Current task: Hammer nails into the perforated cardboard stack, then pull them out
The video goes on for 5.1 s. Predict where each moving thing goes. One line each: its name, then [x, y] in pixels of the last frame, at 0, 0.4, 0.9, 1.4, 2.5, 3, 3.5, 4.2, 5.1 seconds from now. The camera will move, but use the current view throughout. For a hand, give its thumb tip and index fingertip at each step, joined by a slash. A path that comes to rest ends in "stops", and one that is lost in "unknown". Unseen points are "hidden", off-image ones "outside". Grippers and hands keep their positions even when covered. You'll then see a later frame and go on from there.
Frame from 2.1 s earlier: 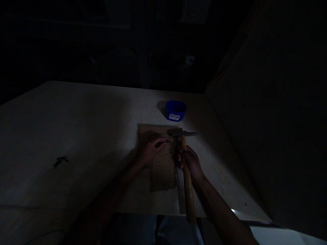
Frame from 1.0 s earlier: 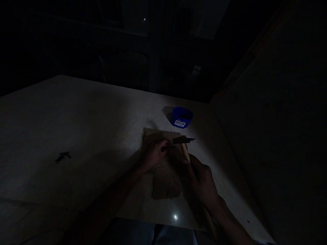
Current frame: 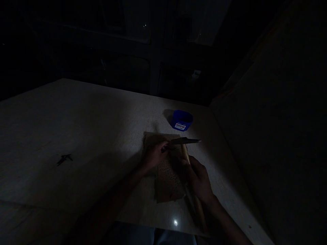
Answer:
wooden-handled hammer: [190, 167] [181, 177] [181, 178] [182, 180] [192, 183] [189, 183] [189, 183] [187, 186] [182, 183]
small dark nail: [170, 148] [172, 149] [173, 150] [175, 151] [175, 154] [175, 154] [175, 154] [175, 154] hidden
small dark nail: hidden hidden hidden hidden hidden [51, 164] [53, 160] [145, 144] [170, 150]
left hand: [167, 150]/[172, 144] [170, 151]/[173, 142] [170, 152]/[174, 142] [172, 153]/[176, 144] [69, 164]/[68, 157] [56, 166]/[64, 163] [62, 162]/[67, 160] [146, 145]/[145, 144] [169, 150]/[169, 149]
right hand: [182, 160]/[179, 164] [183, 165]/[178, 173] [184, 166]/[179, 174] [184, 165]/[179, 172] [190, 172]/[188, 176] [187, 174]/[186, 171] [187, 173]/[186, 173] [188, 170]/[187, 171] [181, 168]/[179, 170]

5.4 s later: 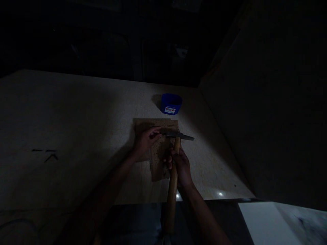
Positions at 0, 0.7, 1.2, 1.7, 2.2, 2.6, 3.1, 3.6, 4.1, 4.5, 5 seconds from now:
wooden-handled hammer: [175, 163] [176, 161] [181, 146] [182, 149] [179, 148] [180, 147] [176, 158] [175, 160] stops
right hand: [172, 150]/[171, 152] [174, 148]/[172, 151] [174, 144]/[170, 142] [173, 143]/[170, 143] [171, 144]/[171, 147] [171, 142]/[170, 145] [176, 145]/[173, 153] [176, 147]/[171, 153] [175, 148]/[171, 153] [178, 148]/[173, 154] [177, 148]/[173, 155]

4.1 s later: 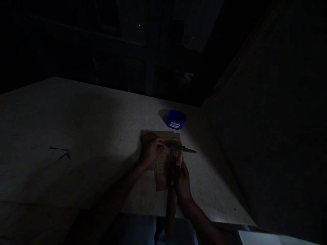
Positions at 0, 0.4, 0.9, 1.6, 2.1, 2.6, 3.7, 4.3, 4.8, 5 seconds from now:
small dark nail: [68, 156] [68, 156] [68, 156] [68, 156] [68, 156] [62, 157] [87, 149] [164, 142] stops
left hand: [164, 146]/[165, 143] [167, 148]/[169, 140] [168, 147]/[170, 141] [168, 150]/[173, 139] [162, 149]/[165, 141] [74, 155]/[67, 153] [87, 149]/[90, 149] [163, 142]/[165, 141] [164, 145]/[167, 143] [164, 145]/[166, 143]
right hand: [178, 161]/[173, 166] [181, 161]/[175, 167] [179, 161]/[175, 168] [179, 161]/[175, 166] [179, 162]/[176, 172] [180, 164]/[178, 174] [183, 161]/[180, 170] [183, 161]/[180, 169] stops

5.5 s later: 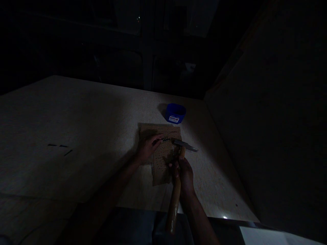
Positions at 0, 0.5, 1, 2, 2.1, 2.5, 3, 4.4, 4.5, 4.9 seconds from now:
wooden-handled hammer: [179, 171] [184, 164] [184, 155] [180, 154] [176, 153] [176, 153] [174, 153] [184, 158] [186, 159] [186, 160]
left hand: [161, 141]/[163, 135] [161, 142]/[163, 135] [161, 143]/[163, 136] [161, 143]/[163, 137] [161, 143]/[162, 138] [160, 143]/[161, 139] [160, 143]/[161, 137] [163, 146]/[160, 132] [163, 148]/[158, 132] [162, 152]/[160, 137]
right hand: [180, 156]/[178, 164] [183, 153]/[176, 154] [176, 150]/[171, 144] [173, 147]/[169, 147] [169, 149]/[167, 151] [170, 149]/[167, 150] [168, 150]/[165, 151] [183, 145]/[179, 146] stops

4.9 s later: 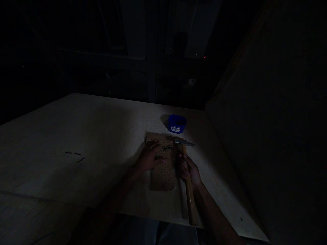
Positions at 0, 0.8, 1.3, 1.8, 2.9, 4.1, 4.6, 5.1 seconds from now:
small dark nail: [81, 160] [81, 160] [81, 158] [137, 148] [162, 147] [161, 146] [162, 146] [164, 147]
left hand: [165, 161]/[163, 146] [82, 162]/[81, 158] [83, 159]/[87, 158] [138, 153]/[138, 146] [162, 148]/[164, 149] [162, 147]/[160, 145] [163, 148]/[162, 141] [163, 148]/[165, 147]
right hand: [183, 155]/[180, 156] [185, 158]/[187, 164] [184, 159]/[188, 166] [183, 159]/[180, 155] [179, 161]/[178, 157] stops

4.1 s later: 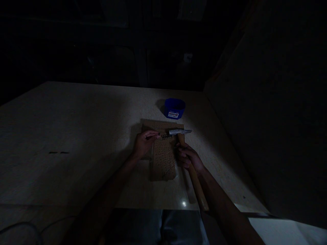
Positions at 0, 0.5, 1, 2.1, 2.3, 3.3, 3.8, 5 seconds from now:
wooden-handled hammer: [188, 158] [187, 158] [187, 158] [190, 155] [184, 153] [176, 154] [178, 153] [178, 164]
right hand: [179, 149]/[178, 145] [179, 149]/[178, 145] [179, 149]/[178, 145] [181, 147]/[177, 144] [174, 148]/[171, 144] [168, 149]/[165, 144] [169, 147]/[166, 144] [175, 153]/[173, 155]

